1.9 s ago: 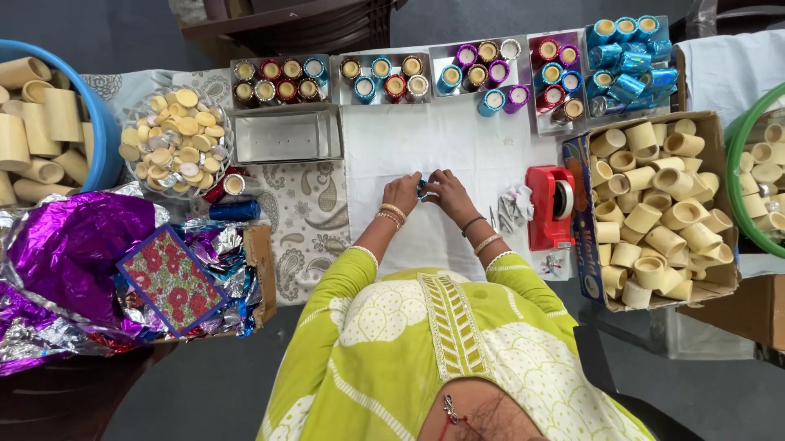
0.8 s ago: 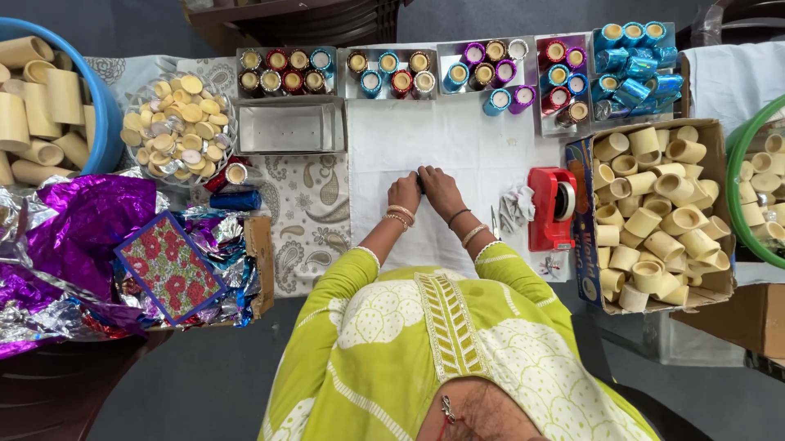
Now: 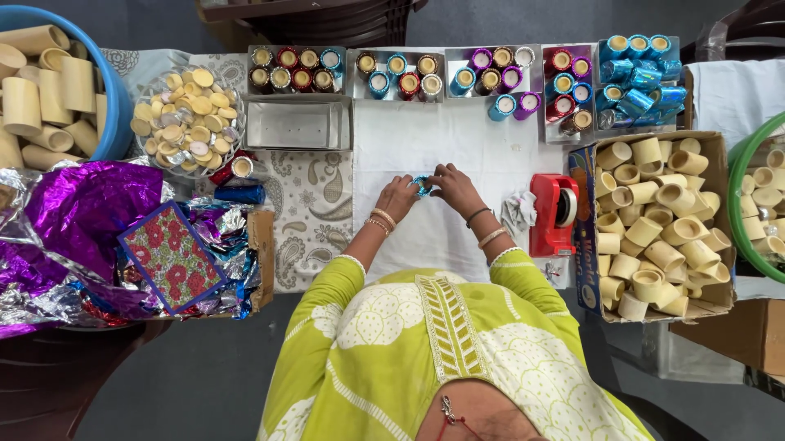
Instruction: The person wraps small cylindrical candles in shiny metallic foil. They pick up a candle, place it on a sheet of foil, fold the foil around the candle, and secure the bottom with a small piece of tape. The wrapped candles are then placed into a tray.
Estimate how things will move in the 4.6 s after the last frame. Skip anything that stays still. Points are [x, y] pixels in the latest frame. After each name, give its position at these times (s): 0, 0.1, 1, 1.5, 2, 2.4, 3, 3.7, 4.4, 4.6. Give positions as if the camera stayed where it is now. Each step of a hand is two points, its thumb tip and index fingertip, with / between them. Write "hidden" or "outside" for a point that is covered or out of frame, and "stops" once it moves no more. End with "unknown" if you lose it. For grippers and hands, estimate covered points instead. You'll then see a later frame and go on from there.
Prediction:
blue foil-wrapped candle: [422, 186] [422, 186] [426, 184] [432, 183] [431, 189] [432, 195] [437, 196] [422, 191] [430, 197] [428, 192]
small round wax disc: hidden hidden hidden hidden hidden hidden hidden [374, 176] [428, 193] [428, 192]
left hand: [416, 197]/[418, 187] [415, 194]/[416, 188] [419, 195]/[423, 184] [383, 211]/[384, 200] [256, 179]/[256, 175] [233, 133]/[225, 127] [253, 134]/[248, 121] [370, 172]/[373, 164] [428, 189]/[429, 186] [424, 187]/[425, 179]

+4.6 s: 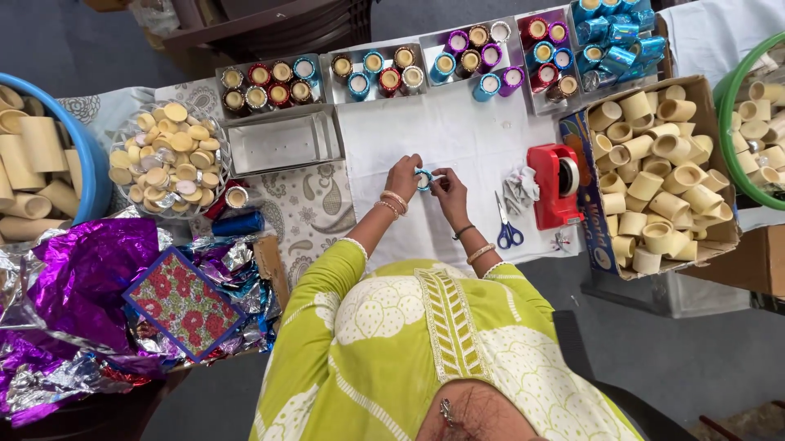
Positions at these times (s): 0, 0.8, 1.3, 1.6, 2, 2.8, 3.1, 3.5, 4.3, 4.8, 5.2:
blue foil-wrapped candle: [423, 180] [424, 181] [421, 177] [423, 175] [457, 126] [509, 95] [521, 87] [516, 99] stops
small round wax disc: [423, 180] [424, 179] [423, 176] [423, 174] [458, 123] [510, 93] [523, 86] [518, 97] stops
left hand: [419, 175]/[418, 167] [389, 214]/[384, 187] [385, 212]/[381, 185] [383, 210]/[379, 185] [383, 213]/[381, 188] [383, 208]/[380, 184] [382, 207]/[379, 183] [382, 207]/[379, 183] [383, 209]/[381, 186] [380, 217]/[377, 193] [380, 234]/[377, 212]
right hand: [432, 181]/[433, 173] [415, 195]/[430, 160] [411, 192]/[428, 157] [416, 187]/[428, 161] [444, 138]/[461, 117] [493, 103]/[516, 90] [505, 94]/[530, 84] [503, 100]/[534, 93] [506, 168]/[509, 167] [570, 214]/[575, 214] [607, 196]/[622, 196]

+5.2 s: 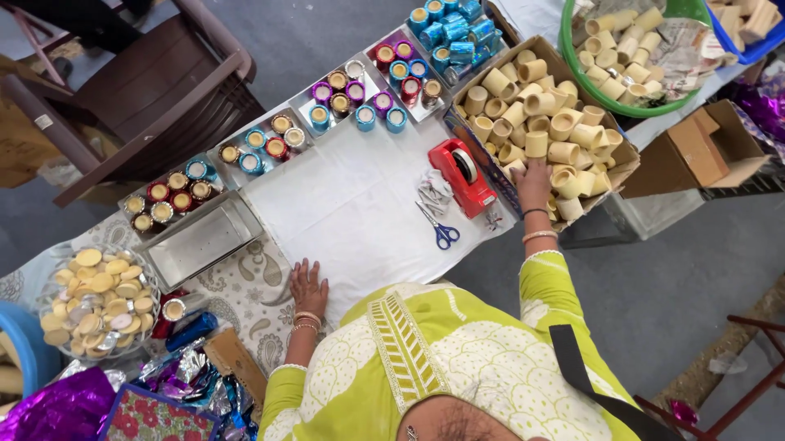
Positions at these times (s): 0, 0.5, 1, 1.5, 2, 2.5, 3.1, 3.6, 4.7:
bare cream cylindrical candle: hidden hidden [518, 149] [352, 228] [335, 246] [335, 237] [341, 241] [314, 219] [330, 212]
crumpled white rag: [434, 191] [434, 191] [434, 191] [434, 191] [409, 183] [339, 237] [350, 244] [354, 194] [361, 232]
left hand: [327, 281]/[317, 260] [329, 283]/[318, 263] [340, 269]/[336, 259] [370, 238]/[354, 218] [349, 253]/[332, 238] [355, 247]/[342, 232] [354, 250]/[343, 233] [316, 212]/[310, 205] [350, 218]/[323, 197]
right hand: [515, 167]/[528, 161] [503, 166]/[516, 155] [509, 144]/[517, 146] [377, 205]/[375, 208] [416, 185]/[410, 175] [348, 238]/[343, 230] [358, 244]/[345, 240] [358, 192]/[350, 179] [365, 213]/[357, 221]

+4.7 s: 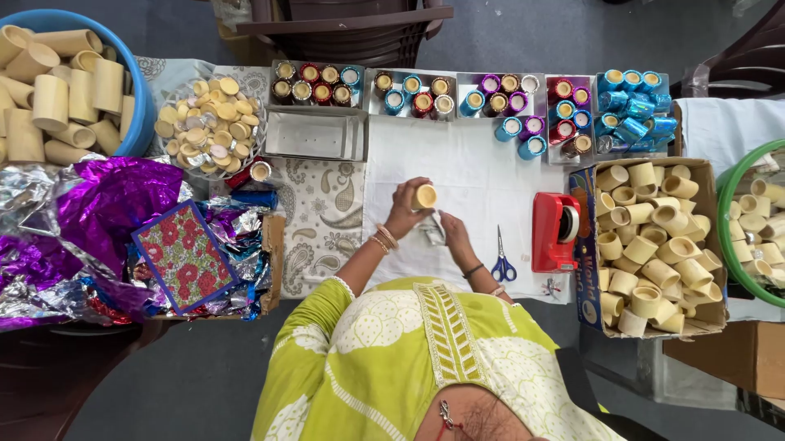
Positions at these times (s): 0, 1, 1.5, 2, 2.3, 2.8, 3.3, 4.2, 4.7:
crumpled white rag: [433, 228] [519, 219] stops
left hand: [437, 211]/[428, 180] [405, 252]/[406, 226] [331, 275]/[334, 269] [237, 249]/[235, 242] [226, 226]/[224, 219] [231, 221]/[228, 220] [243, 241]/[240, 239] [264, 244]/[258, 243] [262, 260]/[266, 258]
right hand: [442, 214]/[431, 217] [485, 208]/[481, 194] [471, 204]/[468, 202] [459, 248]/[459, 242] [462, 258]/[464, 248] [464, 238]/[457, 233] [333, 209]/[340, 215] [253, 217]/[251, 208] [255, 205]/[255, 199]

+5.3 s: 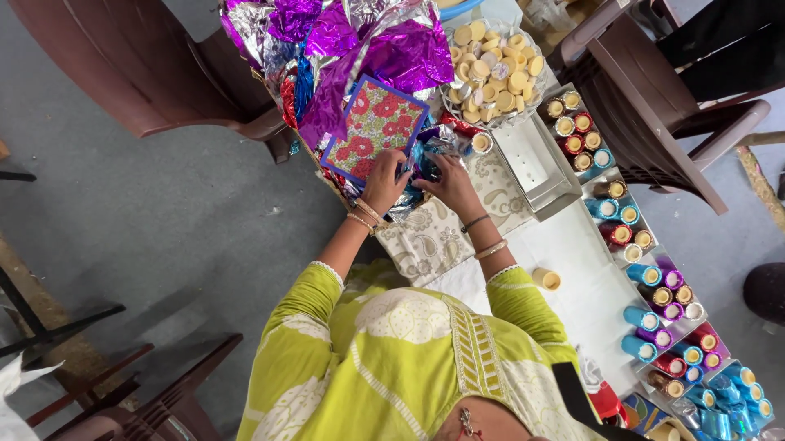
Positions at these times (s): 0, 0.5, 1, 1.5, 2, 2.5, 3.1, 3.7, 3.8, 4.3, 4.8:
silver foil sheet with blue back: hidden [435, 139] [440, 150] [435, 148] [429, 146] [427, 145] [427, 142] [429, 144] [428, 145] [426, 148] [427, 154]
left hand: [410, 173]/[403, 160] [412, 182]/[422, 181] [414, 194]/[421, 174] [416, 198]/[413, 183] [414, 197]/[408, 187] [417, 195]/[411, 175] [416, 195]/[411, 181] [411, 188]/[406, 186] [403, 183]/[410, 184] [405, 192]/[403, 184] [405, 192]/[405, 184]
right hand: [415, 182]/[428, 151] [445, 151]/[451, 155] [446, 151]/[450, 152] [445, 155]/[450, 149] [435, 156]/[444, 156] [439, 146]/[442, 140] [430, 158]/[437, 146] [439, 152]/[444, 155] [439, 153]/[446, 160] [436, 156]/[444, 155] [450, 161]/[456, 158]

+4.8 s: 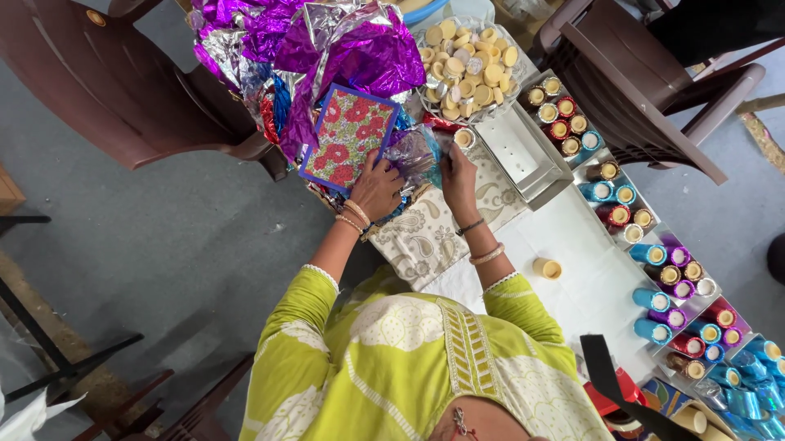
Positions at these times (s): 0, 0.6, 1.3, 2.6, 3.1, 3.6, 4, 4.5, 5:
silver foil sheet with blue back: [417, 153] [429, 154] [474, 161] [530, 207] [562, 258] [547, 307] [543, 317] [552, 321] [575, 318]
blue foil sheet: hidden hidden [416, 161] [469, 177] [511, 196] [494, 246] [481, 244] [479, 248] [487, 252]
left hand: [399, 194]/[398, 186] [396, 195]/[402, 175] [406, 175]/[401, 167] [454, 152]/[463, 137] [487, 170]/[499, 154] [480, 215]/[494, 204] [467, 220]/[480, 210] [462, 225]/[472, 215] [467, 229]/[477, 220]
right hand: [440, 159]/[446, 154] [457, 152]/[463, 149] [514, 153]/[520, 164] [556, 222]/[558, 215] [588, 277]/[589, 273] [572, 326]/[574, 320] [559, 342]/[551, 334] [555, 340]/[558, 339] [539, 323]/[561, 318]

